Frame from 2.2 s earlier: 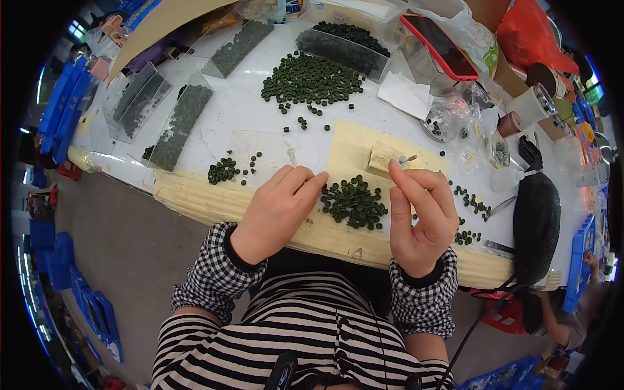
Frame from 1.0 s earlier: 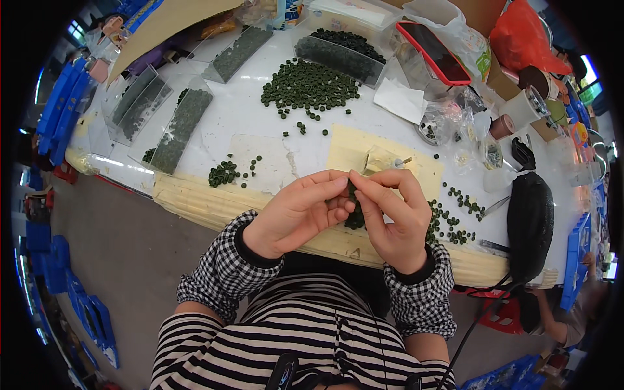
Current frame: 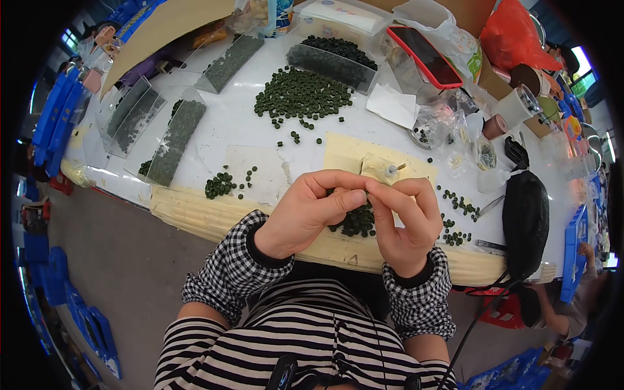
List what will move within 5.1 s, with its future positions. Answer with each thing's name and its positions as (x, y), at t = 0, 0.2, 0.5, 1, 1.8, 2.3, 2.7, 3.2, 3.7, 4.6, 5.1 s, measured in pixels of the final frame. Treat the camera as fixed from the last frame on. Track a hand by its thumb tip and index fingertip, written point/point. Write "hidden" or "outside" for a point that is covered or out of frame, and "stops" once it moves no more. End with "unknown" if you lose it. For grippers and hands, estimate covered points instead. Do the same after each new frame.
thin needle applicator: (400, 168) (400, 168) (400, 168) (405, 178) (384, 182) (402, 168) stops
small dark green bead: (367, 193) (372, 187) (361, 179) (361, 185) (362, 183) (357, 181) (354, 180) (360, 182) (359, 186) stops
left hand: (358, 192)/(372, 183) (359, 185)/(374, 186) (348, 173)/(365, 186) (350, 178)/(366, 190) (350, 179)/(368, 185) (353, 189)/(358, 173) (353, 192)/(354, 170) (353, 196)/(359, 173) (352, 195)/(358, 176) stops
right hand: (372, 195)/(374, 181) (391, 187)/(394, 169) (412, 172)/(418, 160) (417, 178)/(423, 173) (393, 182)/(394, 179) (410, 168)/(419, 169) (398, 180)/(402, 167) (368, 205)/(366, 179) (364, 207)/(360, 184) (366, 211)/(363, 186) (366, 212)/(364, 186)

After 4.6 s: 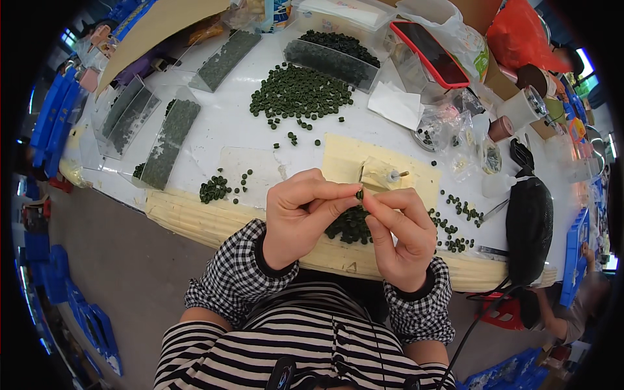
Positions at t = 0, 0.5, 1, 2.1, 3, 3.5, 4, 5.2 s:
small dark green bead: (360, 195) (361, 197) (362, 197) (359, 199) (361, 194) (360, 195) (360, 197) (327, 166)
left hand: (351, 203)/(357, 185) (351, 205)/(359, 186) (354, 205)/(358, 181) (352, 207)/(357, 188) (354, 200)/(361, 177) (353, 204)/(359, 184) (353, 206)/(359, 188) (298, 147)/(314, 135)
right hand: (366, 219)/(363, 194) (366, 220)/(364, 194) (368, 219)/(366, 194) (371, 216)/(371, 191) (368, 218)/(368, 194) (366, 219)/(365, 195) (366, 221)/(363, 197) (409, 194)/(413, 173)

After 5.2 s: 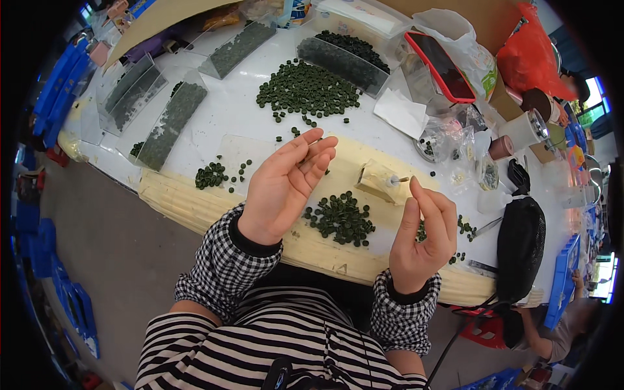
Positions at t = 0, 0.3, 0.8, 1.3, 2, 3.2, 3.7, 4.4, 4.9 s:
thin needle applicator: (403, 179) (403, 179) (403, 179) (403, 179) (435, 177) (401, 188) (412, 178) hidden hidden
small dark green bead: hidden hidden hidden hidden (367, 170) (377, 190) (371, 182) stops
left hand: (301, 142)/(318, 132) (316, 164)/(340, 170) (295, 126)/(314, 127) (313, 137)/(330, 142) (357, 159)/(376, 164) (365, 188)/(382, 181) (361, 179)/(376, 173) (362, 193)/(367, 173) (363, 192)/(372, 175)
right hand: (408, 200)/(414, 180) (415, 197)/(415, 181) (413, 196)/(416, 180) (429, 183)/(434, 170) (441, 190)/(448, 182) (411, 193)/(413, 182) (425, 182)/(430, 179) (388, 200)/(392, 177) (377, 208)/(379, 179)

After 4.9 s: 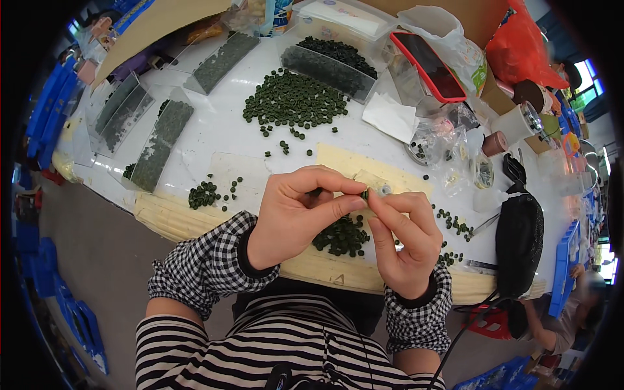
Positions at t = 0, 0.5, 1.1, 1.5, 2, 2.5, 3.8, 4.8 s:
thin needle applicator: hidden hidden hidden hidden hidden hidden (401, 205) (391, 215)
small dark green bead: hidden hidden hidden hidden hidden hidden (364, 197) (369, 214)
left hand: (354, 205)/(363, 188) (353, 208)/(364, 192) (357, 209)/(366, 189) (353, 213)/(359, 197) (351, 208)/(355, 195) (309, 148)/(328, 152) (356, 193)/(374, 188) (359, 201)/(377, 209)
right hand: (370, 219)/(370, 193) (368, 220)/(367, 195) (369, 218)/(370, 193) (368, 218)/(370, 191) (371, 217)/(371, 191) (385, 210)/(390, 185) (416, 206)/(422, 200) (404, 211)/(404, 207)

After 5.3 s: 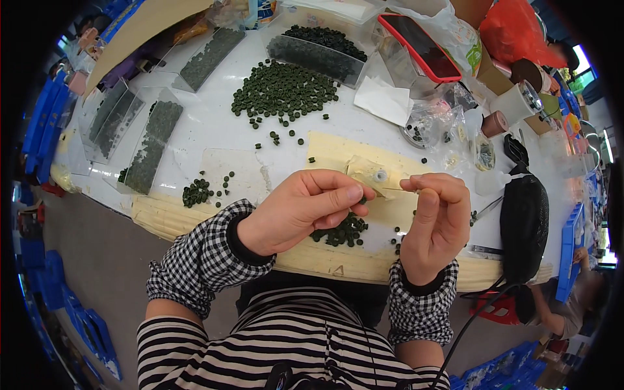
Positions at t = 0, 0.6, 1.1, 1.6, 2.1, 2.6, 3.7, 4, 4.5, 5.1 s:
thin needle applicator: (398, 190) (381, 173) hidden hidden hidden hidden hidden hidden hidden hidden
small dark green bead: (363, 199) (355, 178) (357, 182) (356, 186) (357, 186) (357, 185) (358, 187) (359, 186) (359, 184) (356, 190)
left hand: (352, 189)/(368, 195) (350, 191)/(358, 170) (347, 195)/(351, 172) (347, 196)/(354, 180) (346, 199)/(351, 182) (343, 198)/(349, 181) (341, 199)/(352, 182) (347, 200)/(357, 178) stops
right hand: (416, 185)/(419, 182) (389, 179)/(395, 171) (382, 193)/(385, 174) (361, 212)/(359, 184) (360, 211)/(359, 185) unknown

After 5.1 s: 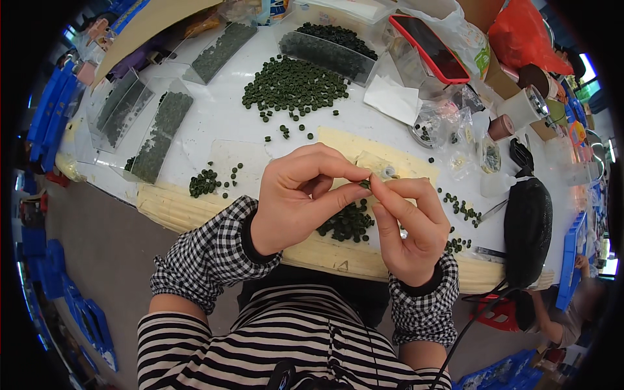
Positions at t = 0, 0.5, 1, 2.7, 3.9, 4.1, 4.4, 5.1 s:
small dark green bead: (365, 184) (364, 185) (363, 189) (365, 188) (367, 194) (364, 188) (365, 188) (306, 138)
left hand: (358, 194)/(367, 174) (356, 195)/(364, 179) (356, 196)/(362, 182) (355, 197)/(366, 179) (355, 204)/(359, 190) (359, 199)/(364, 182) (360, 199)/(365, 179) (304, 144)/(304, 131)

